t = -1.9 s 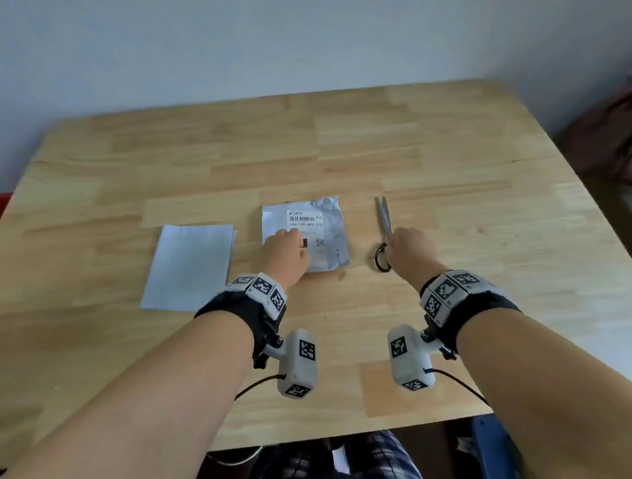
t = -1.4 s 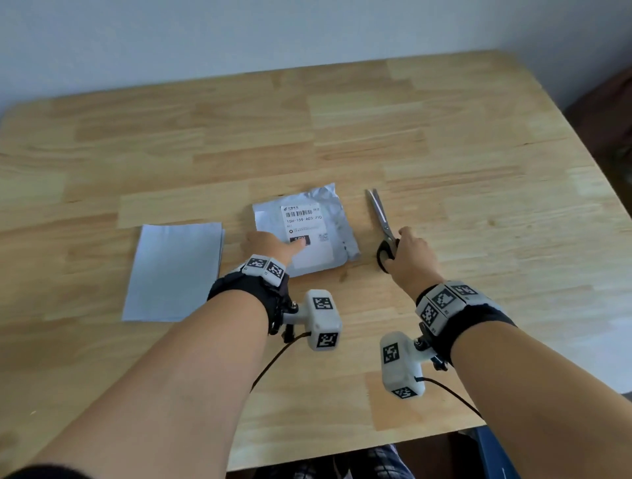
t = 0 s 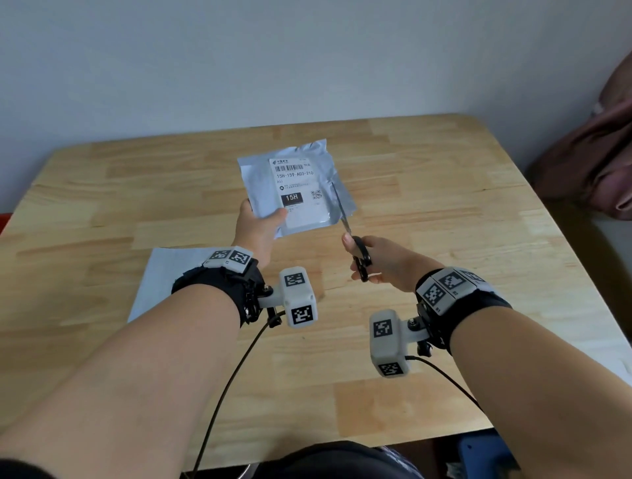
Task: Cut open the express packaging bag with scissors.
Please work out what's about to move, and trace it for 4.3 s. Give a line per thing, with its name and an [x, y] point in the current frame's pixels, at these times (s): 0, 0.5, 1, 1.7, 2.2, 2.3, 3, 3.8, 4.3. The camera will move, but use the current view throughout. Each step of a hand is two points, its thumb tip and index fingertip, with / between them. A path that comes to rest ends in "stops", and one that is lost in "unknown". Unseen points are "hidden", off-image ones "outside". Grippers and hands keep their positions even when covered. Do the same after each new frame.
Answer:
grey plastic mailer bag: [295, 190] [298, 190] [309, 188] [305, 186] [309, 190] [309, 189] [307, 186] [302, 206] [307, 211]
black-handled scissors: [354, 240] [354, 237] [360, 225] [357, 224] [358, 224] [359, 224] [357, 205] [349, 210] [350, 213]
white shipping label: [298, 190] [299, 191] [312, 187] [308, 185] [313, 188] [313, 187] [303, 193] [298, 210] [307, 215]
left hand: [285, 210]/[269, 201] [289, 211]/[274, 204] [302, 209]/[281, 197] [295, 210]/[281, 196] [298, 214]/[282, 197] [298, 214]/[283, 198] [300, 174]/[261, 169] [294, 167]/[296, 174] [305, 175]/[309, 181]
right hand: [341, 232]/[343, 249] [343, 236]/[346, 246] [347, 221]/[348, 238] [345, 224]/[346, 239] [346, 221]/[347, 237] [345, 224]/[349, 237] [341, 218]/[351, 221] [338, 225]/[353, 230] [337, 227]/[351, 232]

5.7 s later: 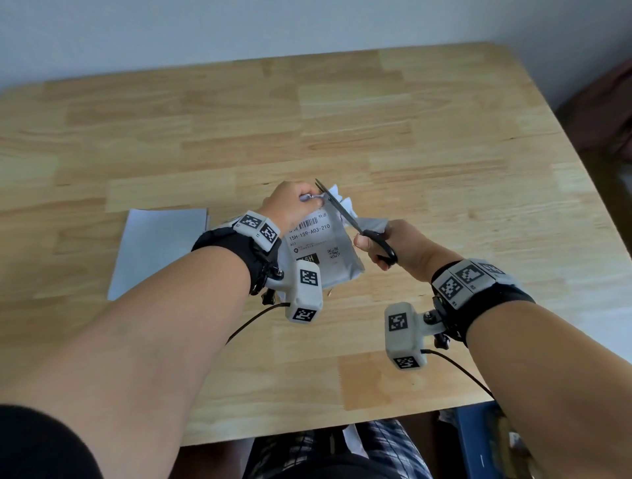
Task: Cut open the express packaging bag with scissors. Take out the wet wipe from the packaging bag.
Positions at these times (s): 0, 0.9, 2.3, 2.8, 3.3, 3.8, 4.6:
grey plastic mailer bag: [319, 240] [322, 244] [318, 240] [320, 244] [319, 235] [318, 229] [316, 223]
black-handled scissors: [359, 228] [367, 229] [393, 231] [387, 235] [378, 257] stops
left hand: [325, 201]/[326, 206] [328, 196]/[327, 200] [315, 187]/[318, 196] [328, 200]/[324, 199] [328, 190]/[310, 176] [304, 209]/[296, 218] [305, 190]/[303, 195]
right hand: [349, 242]/[357, 249] [354, 243]/[364, 244] [385, 250]/[402, 241] [394, 251]/[402, 238] [335, 225]/[345, 239] [316, 213]/[346, 221] [323, 203]/[339, 228]

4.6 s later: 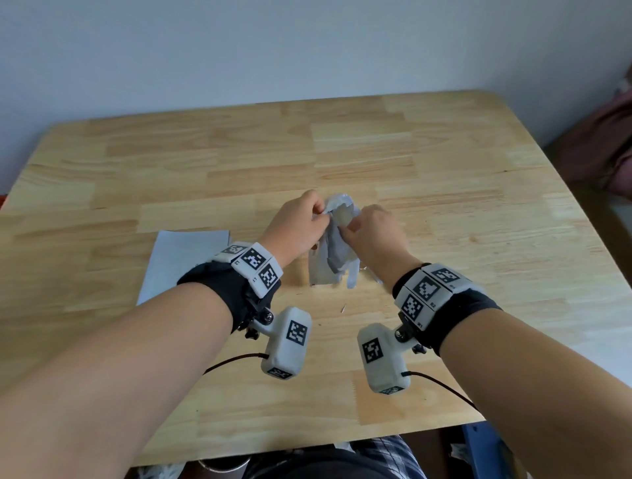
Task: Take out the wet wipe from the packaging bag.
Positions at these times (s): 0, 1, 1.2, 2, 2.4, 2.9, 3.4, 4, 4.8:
grey plastic mailer bag: [334, 242] [342, 210] [338, 209] [318, 215] [316, 217] [320, 214] [323, 211] [315, 225] [295, 241]
blue and white wet wipe pack: hidden hidden hidden [341, 180] [357, 187] [370, 194] [378, 194] [359, 207] [387, 188]
white shipping label: hidden [347, 211] [343, 208] [313, 215] [316, 216] [322, 209] [326, 206] [314, 227] [293, 241]
left hand: [325, 212]/[323, 217] [301, 194]/[305, 205] [294, 193]/[300, 206] [267, 189]/[279, 198] [307, 188]/[302, 197] [291, 192]/[283, 191] [303, 192]/[306, 209] [306, 184]/[304, 185] [273, 216]/[271, 202]
right hand: [339, 224]/[353, 247] [360, 208]/[358, 214] [362, 220]/[354, 222] [349, 205]/[352, 215] [352, 194]/[344, 193] [362, 198]/[355, 202] [361, 193]/[353, 196] [348, 196]/[346, 194] [415, 178]/[414, 172]

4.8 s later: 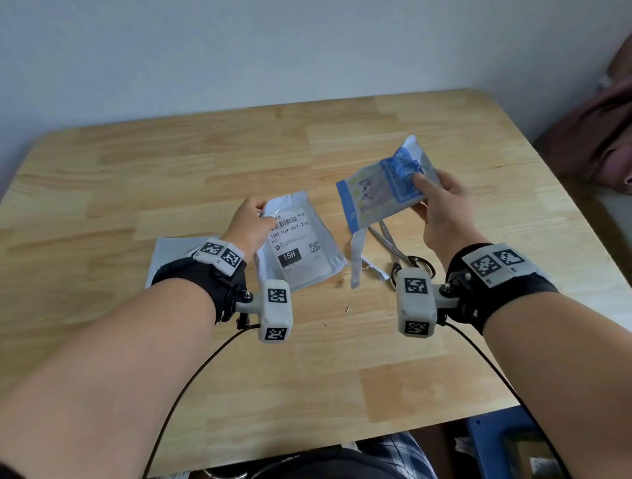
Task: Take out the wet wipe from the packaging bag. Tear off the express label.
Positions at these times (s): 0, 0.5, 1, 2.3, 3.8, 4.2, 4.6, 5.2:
grey plastic mailer bag: [297, 242] [342, 235] [354, 237] [314, 244] [313, 239] [297, 237] [301, 241] [299, 245]
blue and white wet wipe pack: [388, 187] [437, 188] [416, 202] stops
white shipping label: [295, 242] [340, 234] [357, 237] [328, 245] [324, 243] [311, 242] [314, 242] [311, 247]
left hand: [275, 218]/[272, 205] [323, 212]/[317, 202] [343, 212]/[343, 209] [310, 209]/[305, 212] [309, 199]/[311, 199] [315, 201]/[313, 199] [307, 202]/[302, 209] [317, 213]/[313, 220]
right hand: [415, 175]/[414, 169] [451, 198]/[459, 195] [427, 215]/[432, 218] [320, 225]/[310, 206] [326, 210]/[319, 190] [316, 217]/[313, 215] [309, 213]/[305, 218] [317, 226]/[314, 233]

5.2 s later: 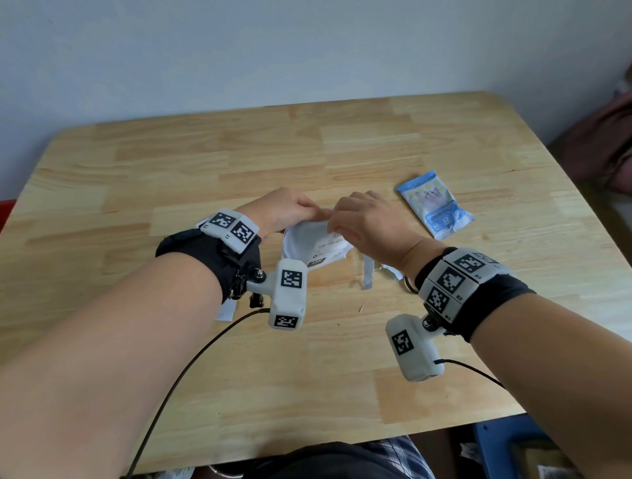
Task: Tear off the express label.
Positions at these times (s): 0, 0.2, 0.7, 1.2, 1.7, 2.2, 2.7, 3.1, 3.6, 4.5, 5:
grey plastic mailer bag: [317, 243] [326, 242] [334, 232] [332, 214] [354, 255] [351, 256] [349, 256] stops
white shipping label: [329, 246] [340, 242] [345, 242] [349, 243] [352, 243] [345, 246] [346, 244] [340, 248] [338, 248] [332, 256] [329, 258]
left hand: [336, 211]/[331, 219] [331, 214]/[326, 214] [337, 201]/[336, 208] [333, 194]/[332, 199] [313, 250]/[310, 235] [319, 268]/[308, 240] [322, 267]/[307, 238] [319, 268]/[307, 238] [319, 268]/[307, 238] [317, 266]/[310, 230] [332, 275]/[312, 237]
right hand: [336, 225]/[332, 232] [347, 212]/[329, 197] [337, 206]/[340, 207] [335, 198]/[336, 207] [326, 258]/[331, 269] [328, 261]/[330, 266] [317, 258]/[326, 259] [317, 254]/[324, 263] [323, 249]/[331, 255] [334, 248]/[331, 252] [319, 253]/[329, 261]

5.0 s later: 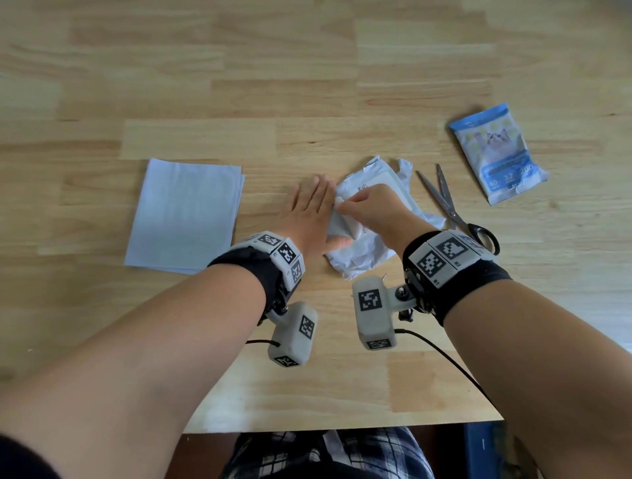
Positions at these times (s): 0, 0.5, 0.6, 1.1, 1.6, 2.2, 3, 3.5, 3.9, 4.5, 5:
grey plastic mailer bag: [371, 216] [365, 210] [365, 210] [362, 210] [364, 212] [364, 207] [359, 208] [359, 208] [359, 203] stops
white shipping label: [351, 213] [353, 202] [353, 202] [362, 203] [374, 201] [375, 196] [384, 195] [392, 192] [393, 188] [407, 188] [415, 187]
left hand: [350, 235]/[331, 181] [346, 221]/[337, 177] [344, 222]/[334, 178] [344, 223]/[333, 179] [344, 223]/[333, 179] [367, 221]/[358, 176] [358, 225]/[349, 179] [359, 225]/[353, 178] [387, 222]/[364, 169] [383, 227]/[363, 171] [383, 227]/[364, 171]
right hand: [338, 205]/[350, 217] [348, 197]/[351, 197] [349, 197]/[351, 202] [364, 196]/[368, 193] [383, 192]/[387, 188] [380, 186]/[383, 184] [396, 185]/[402, 184] [411, 181]/[414, 181] [409, 179]/[410, 182] [430, 177]/[435, 176] [444, 175]/[444, 175]

